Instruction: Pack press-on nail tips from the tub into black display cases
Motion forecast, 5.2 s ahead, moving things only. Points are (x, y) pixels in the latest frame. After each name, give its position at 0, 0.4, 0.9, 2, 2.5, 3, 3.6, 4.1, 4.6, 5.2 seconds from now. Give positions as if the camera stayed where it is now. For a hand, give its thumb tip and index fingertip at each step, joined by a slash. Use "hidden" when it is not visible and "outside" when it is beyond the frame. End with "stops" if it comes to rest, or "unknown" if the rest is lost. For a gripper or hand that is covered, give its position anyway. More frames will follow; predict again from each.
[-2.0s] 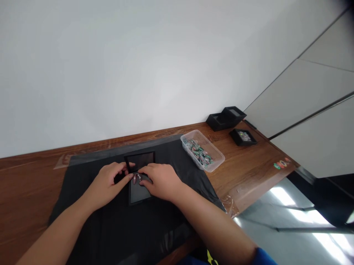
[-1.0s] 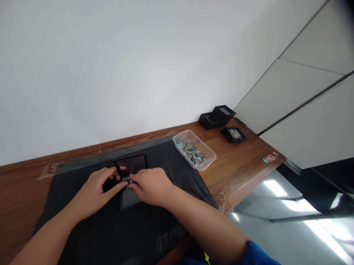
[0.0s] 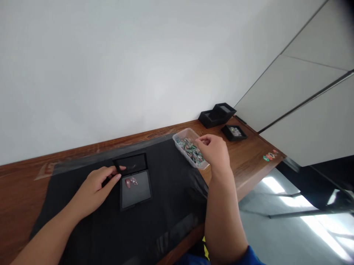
pink glitter nail tip: hidden hidden (192, 144) (198, 129) (204, 137) (143, 174) (138, 178) (137, 184) (138, 184) (140, 185)
right hand: (198, 141)/(198, 143) (196, 158)/(195, 156) (191, 151)/(190, 145) (198, 129)/(198, 128) (204, 133)/(198, 135) (139, 166)/(139, 165) (142, 179)/(138, 170) (141, 189)/(140, 187) (140, 196)/(139, 182) (143, 187)/(142, 183)

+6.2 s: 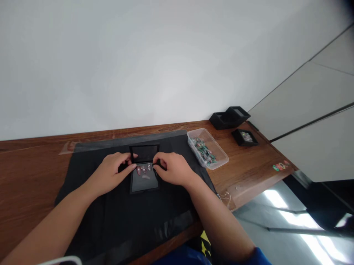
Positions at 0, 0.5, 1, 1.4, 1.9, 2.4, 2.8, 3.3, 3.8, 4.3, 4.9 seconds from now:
right hand: (156, 167)/(155, 165) (150, 173)/(149, 165) (149, 176)/(151, 165) (148, 175)/(153, 169) (152, 167)/(162, 175) (154, 174)/(158, 171) (154, 170)/(158, 171) (151, 175)/(151, 177) (151, 177)/(151, 178) (148, 182)/(139, 177) (147, 187)/(146, 178)

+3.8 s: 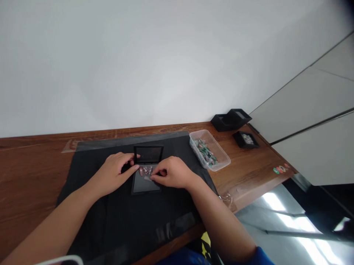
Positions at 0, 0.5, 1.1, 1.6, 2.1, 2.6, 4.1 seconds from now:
right hand: (153, 177)/(153, 179) (150, 183)/(141, 177) (150, 188)/(148, 179) (153, 174)/(154, 166) (150, 175)/(150, 167) (154, 177)/(154, 164) (209, 160)/(207, 156)

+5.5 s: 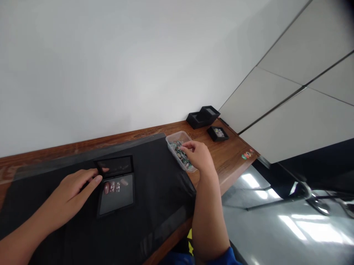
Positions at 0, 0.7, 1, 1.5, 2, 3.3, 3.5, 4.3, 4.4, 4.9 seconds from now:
small pink nail tip: hidden hidden hidden (186, 142) (187, 143) (182, 140) (162, 146) (115, 185) (116, 186) (129, 175)
right hand: (182, 148)/(182, 148) (186, 149)/(182, 147) (185, 149)/(181, 148) (189, 146)/(188, 144) (191, 143)/(189, 141) (185, 140)/(185, 147) (168, 146)/(164, 149) (121, 189)/(117, 189) (121, 188)/(117, 189) (134, 172)/(132, 177)

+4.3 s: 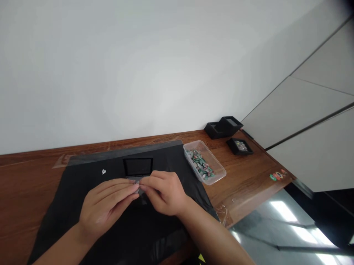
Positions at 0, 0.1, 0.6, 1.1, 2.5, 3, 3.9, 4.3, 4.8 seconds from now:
small pink nail tip: (138, 183) (139, 184) (150, 176) (148, 183) (155, 183) (154, 177) (143, 179) (143, 178) (143, 176)
left hand: (133, 190)/(137, 189) (133, 190)/(138, 189) (129, 187)/(133, 187) (125, 181)/(126, 183) (117, 173)/(118, 171) (118, 175)/(121, 172) (119, 174)/(124, 172) stops
right hand: (143, 187)/(138, 187) (143, 187)/(139, 186) (154, 174)/(152, 178) (149, 186)/(148, 186) (157, 191)/(155, 180) (155, 177)/(154, 177) (144, 183)/(139, 173) (144, 185)/(141, 175) (144, 186)/(144, 181)

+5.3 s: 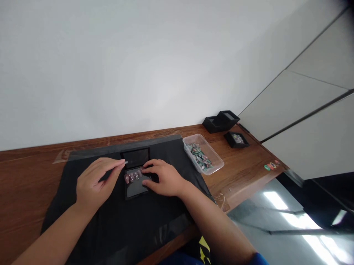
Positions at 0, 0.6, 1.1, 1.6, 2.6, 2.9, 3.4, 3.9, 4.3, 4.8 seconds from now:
large mauve nail tip: (127, 179) (127, 179) (127, 179) (127, 179) (127, 179) (127, 179) (127, 179) (127, 179) (122, 183) (129, 177)
left hand: (120, 165)/(125, 163) (119, 165)/(123, 163) (118, 163)/(121, 161) (107, 172)/(113, 173) (137, 185)/(131, 181) (135, 182)/(133, 178) (122, 176)/(118, 175) (116, 186)/(121, 176) (121, 188)/(122, 183) (123, 179)/(120, 180)
right hand: (143, 184)/(140, 174) (149, 176)/(145, 172) (146, 180)/(141, 175) (147, 173)/(143, 168) (148, 177)/(146, 170) (147, 177)/(144, 170) (144, 179)/(143, 172) (146, 177)/(144, 171) stops

